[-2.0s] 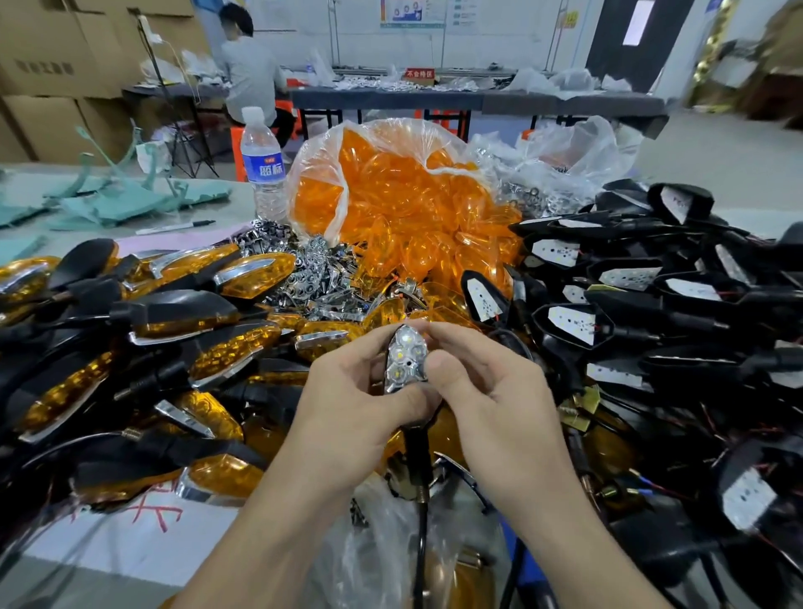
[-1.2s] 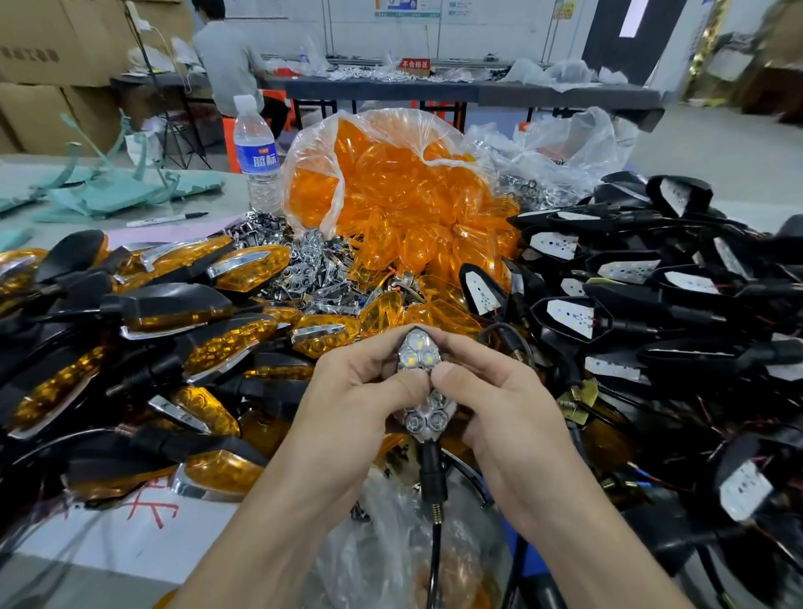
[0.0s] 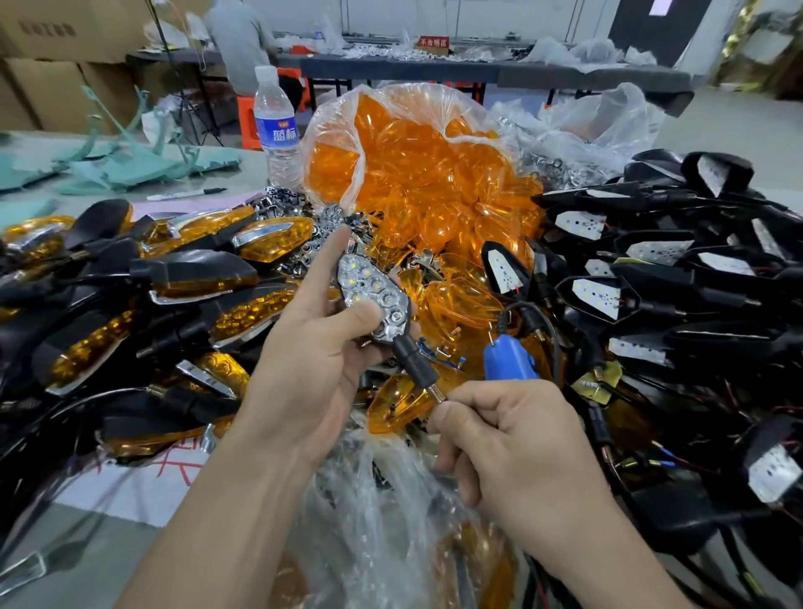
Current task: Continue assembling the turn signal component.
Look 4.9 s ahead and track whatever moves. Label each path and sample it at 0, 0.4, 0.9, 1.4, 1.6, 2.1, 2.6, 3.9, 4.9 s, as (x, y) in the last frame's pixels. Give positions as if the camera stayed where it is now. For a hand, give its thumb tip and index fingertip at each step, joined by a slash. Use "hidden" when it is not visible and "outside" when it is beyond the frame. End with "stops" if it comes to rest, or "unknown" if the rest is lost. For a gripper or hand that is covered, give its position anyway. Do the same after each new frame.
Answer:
black turn signal housing with cable: (380, 310) (382, 303) (383, 314) (385, 318) (390, 318) (414, 330) (422, 326) (416, 334) (427, 365)
chrome LED reflector insert: (374, 298) (377, 290) (379, 303) (380, 307) (384, 307) (411, 319) (418, 315) (413, 323) (426, 352)
left hand: (381, 308)/(362, 232) (393, 307)/(365, 208) (394, 327)/(381, 232) (402, 361)/(390, 259) (405, 361)/(393, 263) (423, 377)/(424, 260) (434, 373)/(413, 243) (440, 357)/(418, 269) (421, 342)/(442, 306)
right hand: (442, 411)/(438, 443) (434, 409)/(430, 428) (423, 412)/(414, 380) (434, 401)/(422, 375) (432, 404)/(431, 369) (415, 400)/(413, 378) (423, 387)/(441, 338) (424, 402)/(414, 364) (419, 361)/(418, 308)

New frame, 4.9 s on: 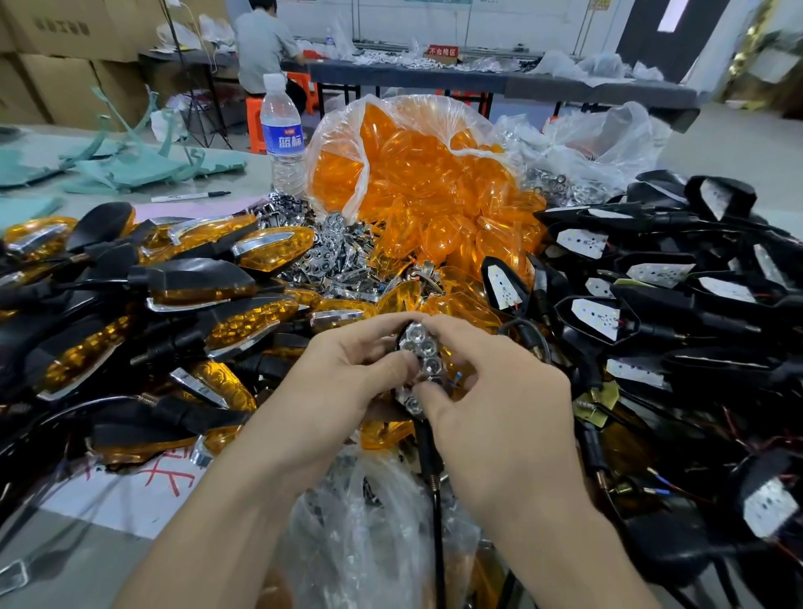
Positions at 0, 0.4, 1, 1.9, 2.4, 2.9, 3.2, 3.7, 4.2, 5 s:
black turn signal housing with cable: (420, 380) (414, 377) (404, 382) (389, 388) (391, 383) (396, 396) (410, 395) (398, 391) (409, 393) (408, 397)
chrome LED reflector insert: (420, 367) (436, 380) (450, 386) (409, 398) (410, 396) (426, 381) (486, 361) (475, 402) (451, 421) (490, 392)
left hand: (415, 357)/(437, 320) (415, 379)/(434, 343) (402, 363)/(425, 342) (398, 347)/(418, 344) (393, 337)/(414, 342) (404, 345)/(424, 348) (407, 352)/(425, 352) (395, 348)/(413, 347) (406, 353)/(427, 354) (403, 356)/(421, 357)
right hand: (413, 376)/(414, 322) (440, 392)/(455, 372) (460, 387)/(469, 376) (428, 380)/(408, 359) (428, 376)/(411, 356) (445, 362)/(428, 345) (503, 334)/(480, 337) (401, 395)/(456, 405) (405, 400)/(432, 423) (484, 394)/(447, 387)

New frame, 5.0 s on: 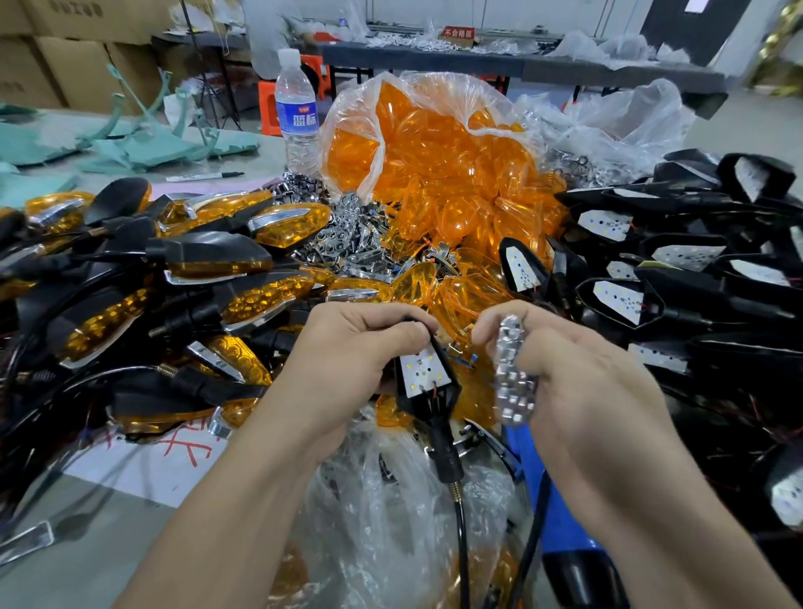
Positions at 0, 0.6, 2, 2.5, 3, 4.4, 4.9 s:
black turn signal housing with cable: (425, 377) (421, 392) (427, 378) (435, 379) (442, 379) (377, 338) (399, 354)
chrome LED reflector insert: (512, 370) (428, 382) (424, 366) (434, 367) (441, 369) (375, 327) (396, 342)
amber lens with chrome strip: (393, 412) (393, 412) (393, 412) (393, 412) (393, 412) (446, 378) (425, 341)
left hand: (420, 336)/(439, 337) (421, 335)/(444, 342) (408, 332)/(435, 321) (426, 332)/(451, 320) (429, 313)/(460, 325) (371, 311)/(387, 305) (401, 318)/(427, 320)
right hand: (505, 372)/(467, 364) (422, 382)/(424, 344) (434, 374)/(421, 364) (433, 359)/(425, 351) (433, 356)/(439, 353) (443, 371)/(430, 379) (453, 341)/(444, 293)

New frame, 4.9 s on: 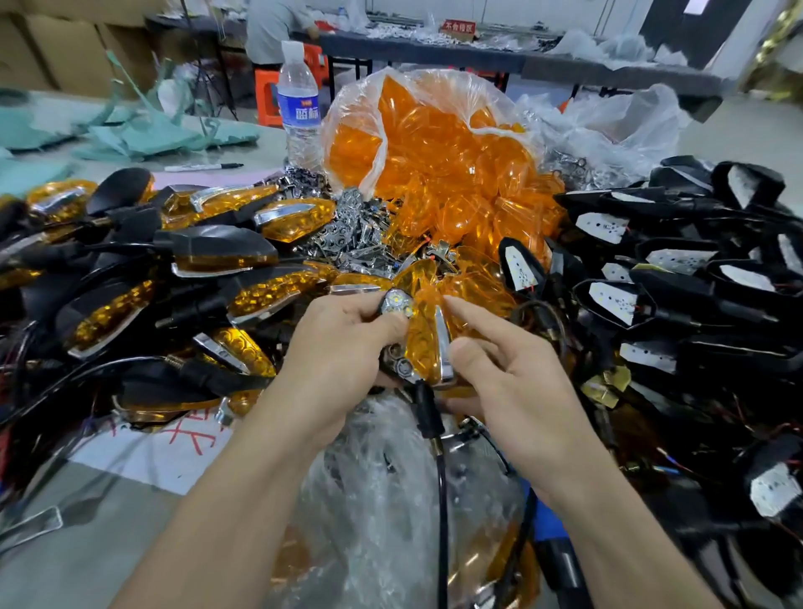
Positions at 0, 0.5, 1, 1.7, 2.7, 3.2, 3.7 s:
black turn signal housing with cable: (401, 349) (416, 358) (437, 363) (437, 356) (454, 363) (463, 367) (448, 343)
amber lens with chrome strip: (429, 337) (441, 336) (448, 337) (463, 331) (468, 345) (471, 352) (435, 333)
left hand: (404, 314)/(429, 316) (424, 315)/(441, 312) (423, 326)/(445, 303) (456, 352)/(444, 297) unknown
right hand: (454, 337)/(447, 290) (452, 348)/(457, 303) (463, 348)/(454, 305) (453, 356)/(438, 347) unknown

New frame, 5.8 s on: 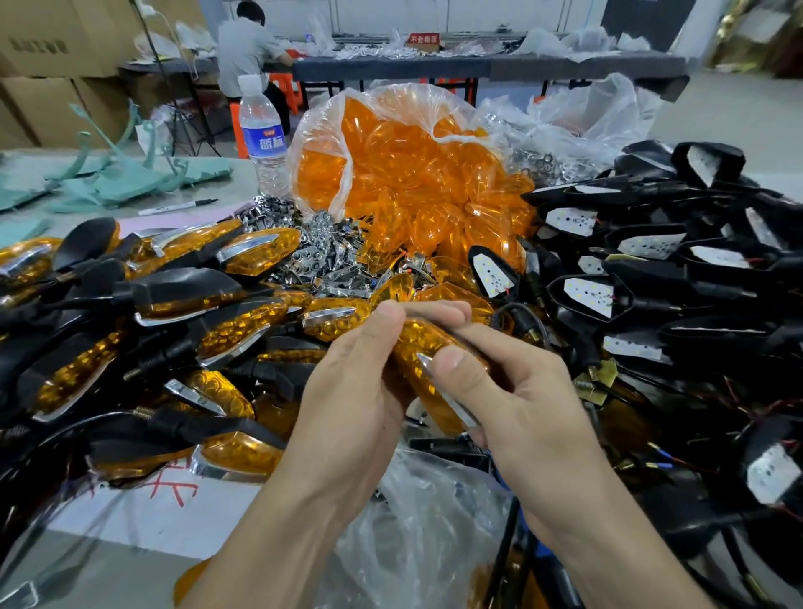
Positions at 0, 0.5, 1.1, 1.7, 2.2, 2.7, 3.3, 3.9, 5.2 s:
black turn signal housing with cable: (452, 362) (441, 352) (418, 376) (409, 396) (408, 422) (437, 389) (450, 335) (419, 327) (466, 318)
amber lens with chrome strip: (438, 373) (425, 363) (407, 366) (396, 368) (404, 393) (424, 382) (441, 361) (423, 336) (466, 334)
right hand: (434, 348)/(407, 331) (412, 369)/(408, 326) (395, 395)/(399, 324) (434, 353)/(389, 394) (414, 387)/(386, 408) (418, 382)/(425, 353) (503, 340)/(503, 297) (509, 321)/(493, 303) (487, 329)/(455, 306)

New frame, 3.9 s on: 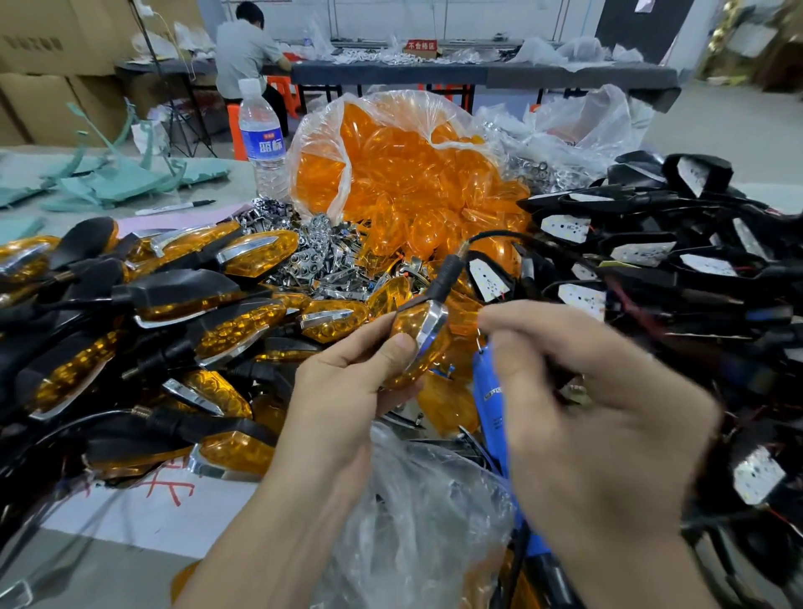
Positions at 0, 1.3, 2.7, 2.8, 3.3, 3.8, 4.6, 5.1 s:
black turn signal housing with cable: (417, 329) (463, 320) (464, 349) (461, 349) (447, 359) (453, 367) (449, 363) (468, 355)
amber lens with chrome strip: (420, 338) (463, 336) (490, 362) (488, 361) (473, 368) (479, 370) (469, 374) (455, 350)
left hand: (413, 346)/(413, 319) (467, 355)/(398, 262) (497, 432)/(489, 295) (501, 423)/(489, 296) (483, 430)/(480, 324) (489, 431)/(481, 311) (495, 439)/(468, 315) (414, 355)/(439, 321)
right hand: (505, 324)/(490, 306) (483, 331)/(453, 308) (517, 307)/(464, 329) (510, 311)/(462, 339) (469, 326)/(448, 346) (483, 332)/(449, 346) (482, 327)/(463, 295) (457, 368)/(446, 304)

